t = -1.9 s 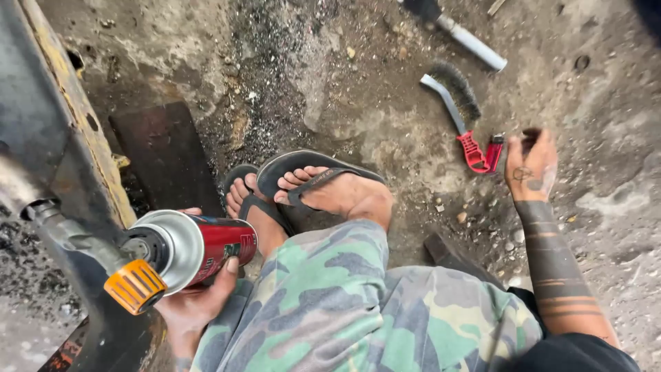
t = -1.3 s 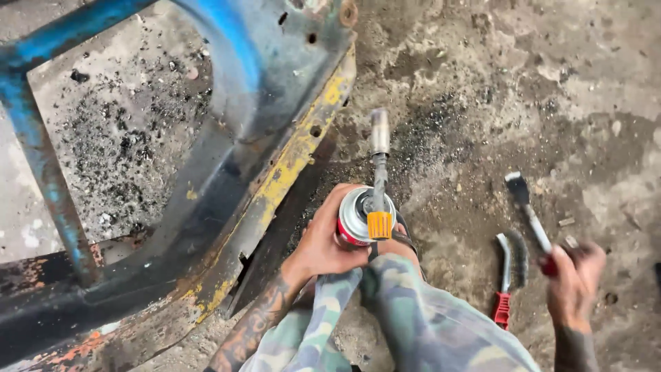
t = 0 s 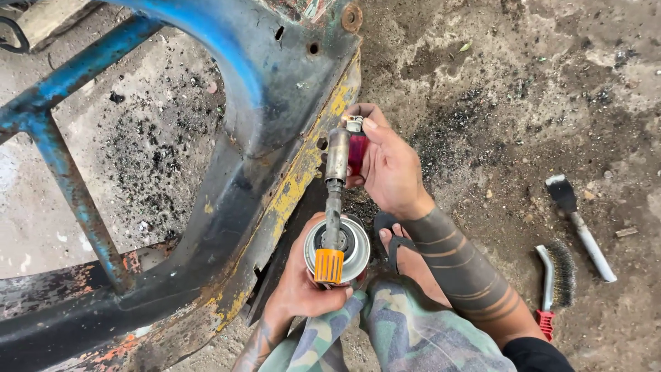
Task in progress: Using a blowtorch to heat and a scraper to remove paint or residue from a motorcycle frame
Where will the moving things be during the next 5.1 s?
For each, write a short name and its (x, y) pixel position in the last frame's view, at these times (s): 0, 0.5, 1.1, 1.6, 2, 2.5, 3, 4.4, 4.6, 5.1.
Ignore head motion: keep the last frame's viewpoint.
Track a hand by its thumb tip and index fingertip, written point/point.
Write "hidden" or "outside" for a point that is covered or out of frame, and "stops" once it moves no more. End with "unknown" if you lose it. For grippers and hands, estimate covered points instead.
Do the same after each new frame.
red butane canister blowtorch with orange knob: (337, 251) (336, 250) (336, 243) (338, 240) (336, 241) (324, 216) (293, 161) (291, 144) (290, 142) (287, 135)
red disposable lighter: (357, 148) (360, 146) (357, 136) (360, 133) (360, 133) (354, 101) (329, 51) (316, 40) (314, 41) hidden
left hand: (343, 289)/(345, 223) (343, 290)/(344, 224) (341, 282)/(343, 219) (343, 280)/(346, 216) (348, 272)/(345, 216) (329, 255)/(326, 197) (301, 203)/(293, 144) (299, 187)/(294, 135) (300, 187)/(295, 136) (295, 181)/(292, 133)
right hand: (368, 125)/(351, 114) (374, 125)/(364, 119) (368, 113)/(360, 111) (373, 100)/(365, 107) (367, 104)/(364, 109) (361, 74)/(365, 81) (333, 28)/(346, 40) (324, 20)/(343, 33) (323, 21)/(344, 33) (324, 17)/(344, 23)

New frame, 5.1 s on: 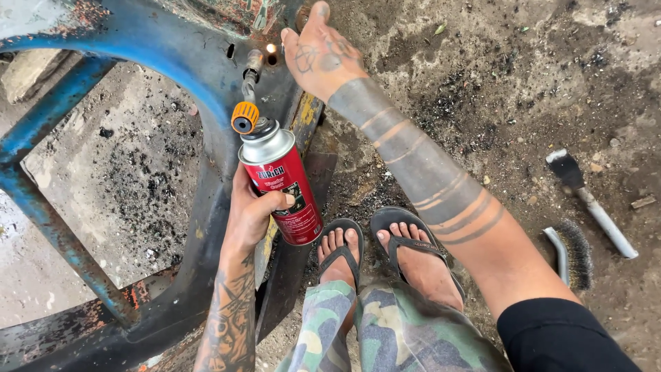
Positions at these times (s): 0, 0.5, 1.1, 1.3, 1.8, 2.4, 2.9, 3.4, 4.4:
red disposable lighter: hidden hidden hidden hidden hidden hidden hidden (503, 159) (501, 201)
right hand: (290, 30)/(312, 32) (282, 27)/(304, 7) (284, 31)/(307, 3) (283, 32)/outside (279, 35)/(300, 11) (280, 35)/(301, 15) (297, 23)/(319, 27) (506, 166)/(507, 163) (498, 208)/(510, 198)

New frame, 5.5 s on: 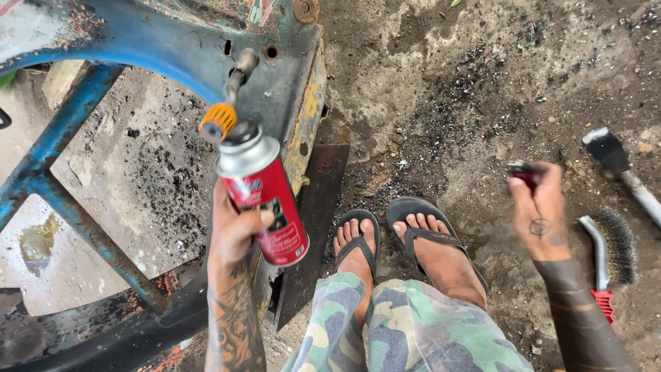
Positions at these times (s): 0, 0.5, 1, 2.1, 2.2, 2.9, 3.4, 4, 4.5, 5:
red butane canister blowtorch with orange knob: (250, 165) (242, 229) (247, 218) (239, 223) (240, 224) (246, 222) (247, 221) (246, 221) (245, 219) (238, 213)
red disposable lighter: (525, 177) (295, 139) (285, 111) (281, 111) (283, 108) (286, 108) (286, 109) (286, 111) (287, 110) (318, 113)
left hand: (270, 217)/(265, 158) (268, 285)/(248, 211) (275, 276)/(261, 203) (264, 281)/(247, 202) (265, 280)/(247, 202) (270, 280)/(247, 202) (270, 278)/(248, 202) (271, 278)/(249, 202) (270, 276)/(248, 200) (268, 268)/(242, 191)
right hand: (515, 180)/(528, 166) (289, 123)/(275, 106) (288, 97)/(278, 84) (286, 94)/(272, 84) (288, 92)/(273, 85) (294, 92)/(280, 82) (293, 94)/(281, 85) (293, 96)/(280, 87) (293, 97)/(282, 86) (326, 99)/(316, 87)

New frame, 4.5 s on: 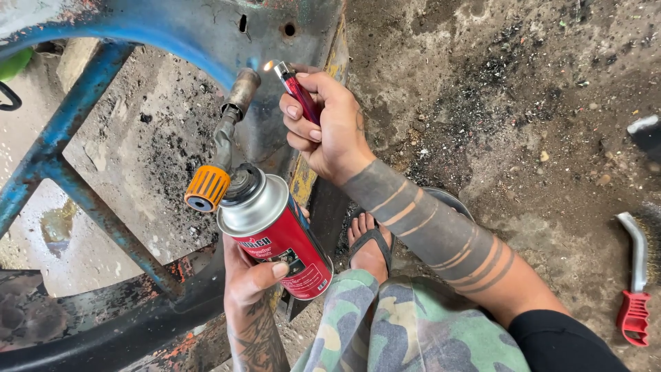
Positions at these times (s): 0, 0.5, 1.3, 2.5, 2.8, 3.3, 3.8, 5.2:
red butane canister blowtorch with orange knob: (255, 210) (248, 204) (268, 182) (266, 183) (266, 183) (263, 186) (254, 165) (246, 128)
red disposable lighter: (299, 92) (333, 95) (302, 75) (298, 74) (301, 74) (302, 75) (298, 56) (299, 32)
left hand: (282, 271)/(259, 190) (280, 262)/(252, 180) (296, 244)/(277, 177) (293, 246)/(278, 176) (293, 246)/(274, 177) (290, 248)/(272, 178) (278, 228)/(268, 163) (269, 187)/(256, 134)
right hand: (306, 77)/(294, 65) (343, 79)/(331, 65) (305, 61)/(300, 49) (301, 63)/(297, 52) (304, 58)/(297, 45) (306, 59)/(298, 48) (303, 41)/(293, 28) (302, 23)/(300, 13)

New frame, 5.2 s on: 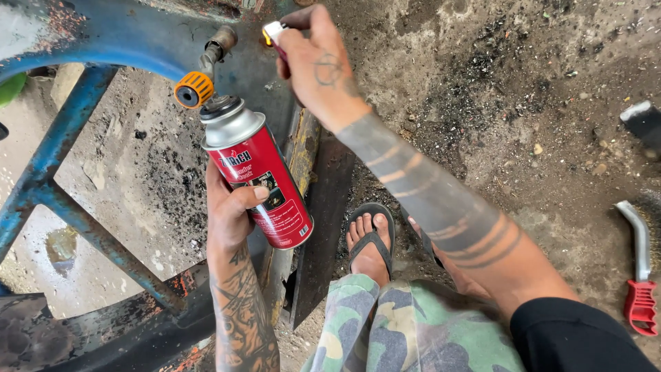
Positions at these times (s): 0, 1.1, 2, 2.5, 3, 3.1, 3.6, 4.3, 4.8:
red butane canister blowtorch with orange knob: (234, 137) (237, 149) (245, 141) (401, 195) (408, 213) (384, 229) (232, 282) (264, 316) (241, 323)
red disposable lighter: (279, 43) (545, 135) (546, 148) (573, 163) (521, 140) (514, 136) (483, 122) (184, 259) (199, 244)
left hand: (259, 194)/(246, 143) (264, 204)/(249, 151) (269, 198)/(255, 143) (424, 243)/(383, 170) (418, 252)/(373, 194) (391, 266)/(349, 208) (260, 342)/(227, 254) outside/(262, 288) outside/(242, 290)
right hand: (283, 36)/(281, 26) (542, 151)/(553, 129) (536, 163)/(562, 143) (430, 269)/(431, 187) (477, 148)/(489, 127) (476, 145)/(479, 131) (491, 115)/(493, 71) (242, 186)/(227, 168) (258, 174)/(238, 160)

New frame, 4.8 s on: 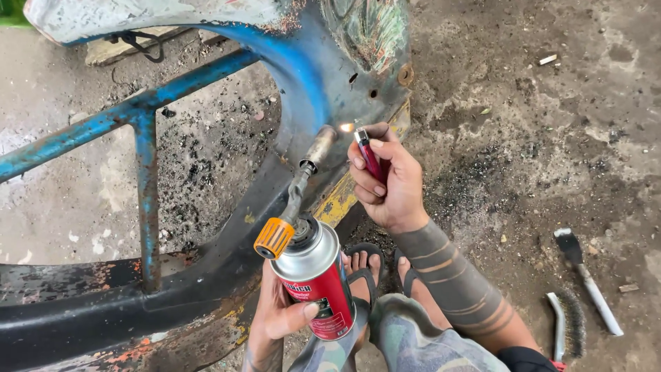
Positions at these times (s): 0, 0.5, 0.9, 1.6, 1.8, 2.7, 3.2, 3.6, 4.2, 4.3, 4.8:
red butane canister blowtorch with orange knob: (307, 255) (303, 273) (305, 280) (302, 289) (299, 289) (312, 288) (315, 286) (316, 286) (319, 282) (316, 281) (274, 267)
red disposable lighter: (370, 157) (382, 161) (397, 159) (401, 162) (405, 163) (406, 169) (406, 171) (410, 169) (410, 171) (412, 176) (491, 246)
left hand: (317, 311)/(308, 232) (319, 326)/(320, 235) (315, 328)/(322, 236) (313, 331)/(317, 242) (314, 328)/(318, 245) (321, 333)/(324, 242) (328, 327)/(327, 241) (325, 328)/(328, 240) (331, 324)/(331, 239) (328, 322)/(329, 235) (281, 324)/(313, 230)
right hand: (376, 146)/(370, 131) (382, 149)/(381, 130) (397, 153)/(394, 136) (402, 154)/(388, 136) (406, 154)/(392, 129) (399, 158)/(392, 141) (399, 161)/(391, 146) (404, 161)/(392, 145) (405, 164)/(394, 147) (408, 168)/(398, 152) (487, 251)/(503, 237)

